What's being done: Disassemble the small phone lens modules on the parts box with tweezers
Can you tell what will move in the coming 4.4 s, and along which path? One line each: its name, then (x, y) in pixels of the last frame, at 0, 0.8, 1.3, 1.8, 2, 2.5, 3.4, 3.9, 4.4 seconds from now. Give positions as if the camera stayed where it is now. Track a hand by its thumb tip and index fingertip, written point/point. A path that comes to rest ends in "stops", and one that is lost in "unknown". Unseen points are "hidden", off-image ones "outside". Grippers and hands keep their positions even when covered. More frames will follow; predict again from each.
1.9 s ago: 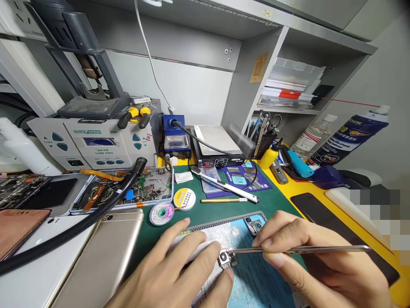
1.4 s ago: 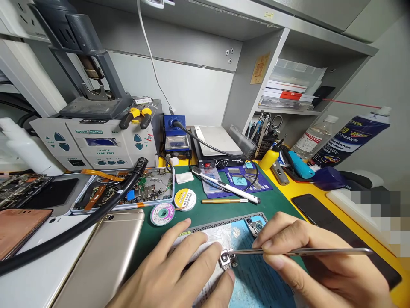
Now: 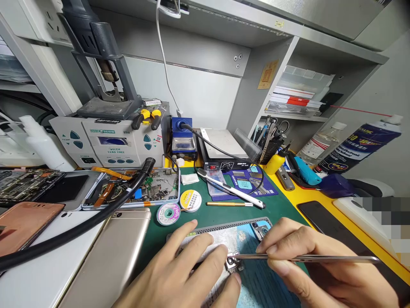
metal tweezers: (306, 258) (304, 255) (305, 259) (307, 260) (300, 246) (283, 226) (291, 217) (284, 223) (282, 229)
left hand: (226, 276)/(234, 278) (221, 277)/(233, 280) (218, 279)/(232, 282) (221, 279)/(233, 282) (220, 281)/(232, 283) (217, 288)/(232, 277) (206, 257)/(221, 275) (222, 260)/(229, 258) (224, 257)/(226, 279)
right hand: (271, 261)/(272, 268) (268, 258)/(270, 265) (270, 262)/(270, 267) (271, 263)/(273, 271) (271, 249)/(273, 260) (272, 223)/(274, 236) (285, 213)/(281, 223) (279, 217)/(277, 224) (277, 227)/(273, 227)

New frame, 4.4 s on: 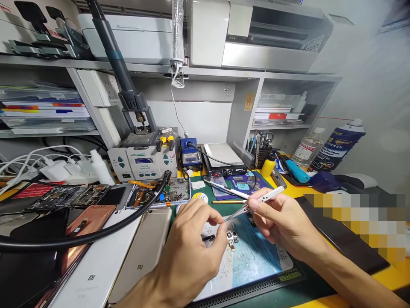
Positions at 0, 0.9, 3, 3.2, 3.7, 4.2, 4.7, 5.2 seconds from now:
metal tweezers: (255, 204) (257, 200) hidden (275, 184) (285, 194) (284, 189) (274, 195) (277, 210)
left hand: (219, 220)/(221, 231) (213, 213)/(215, 226) unknown

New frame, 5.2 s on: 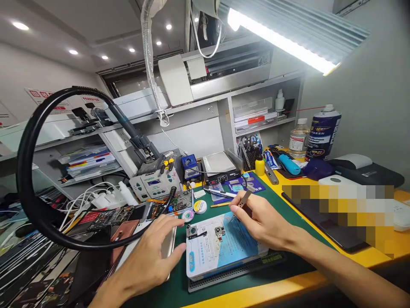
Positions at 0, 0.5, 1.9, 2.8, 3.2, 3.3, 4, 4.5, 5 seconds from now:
metal tweezers: (242, 203) (245, 203) (250, 180) (244, 181) (245, 180) (245, 181) (247, 175) (259, 168) (262, 167)
left hand: (179, 242)/(183, 224) (189, 237)/(197, 219) (191, 236)/(200, 221) (218, 233)/(224, 221) (216, 231)/(221, 219) (217, 232)/(221, 219) (216, 230)/(221, 218) (216, 228)/(220, 214) (236, 216)/(240, 201)
right hand: (233, 205)/(234, 214) (233, 205)/(235, 217) (235, 180)/(240, 190) (228, 184)/(234, 190) (229, 184)/(234, 190) (230, 183)/(234, 190) (230, 174)/(238, 185) (243, 163)/(251, 175) (244, 162)/(249, 174)

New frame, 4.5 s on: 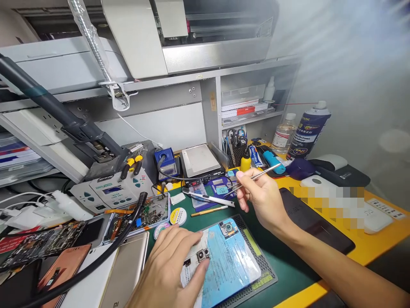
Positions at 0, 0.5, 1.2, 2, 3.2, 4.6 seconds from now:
metal tweezers: (254, 178) (256, 175) (257, 175) (246, 179) (266, 168) (256, 159)
left hand: (199, 256)/(204, 239) (223, 236)/(228, 215) (222, 233)/(230, 213) (217, 237)/(229, 219) (158, 222)/(155, 234) (202, 213)/(197, 207)
right hand: (235, 171)/(243, 185) (235, 169)/(241, 183) (236, 169)/(240, 183) (225, 175)/(225, 190) (244, 164)/(242, 170) (244, 165)/(240, 175)

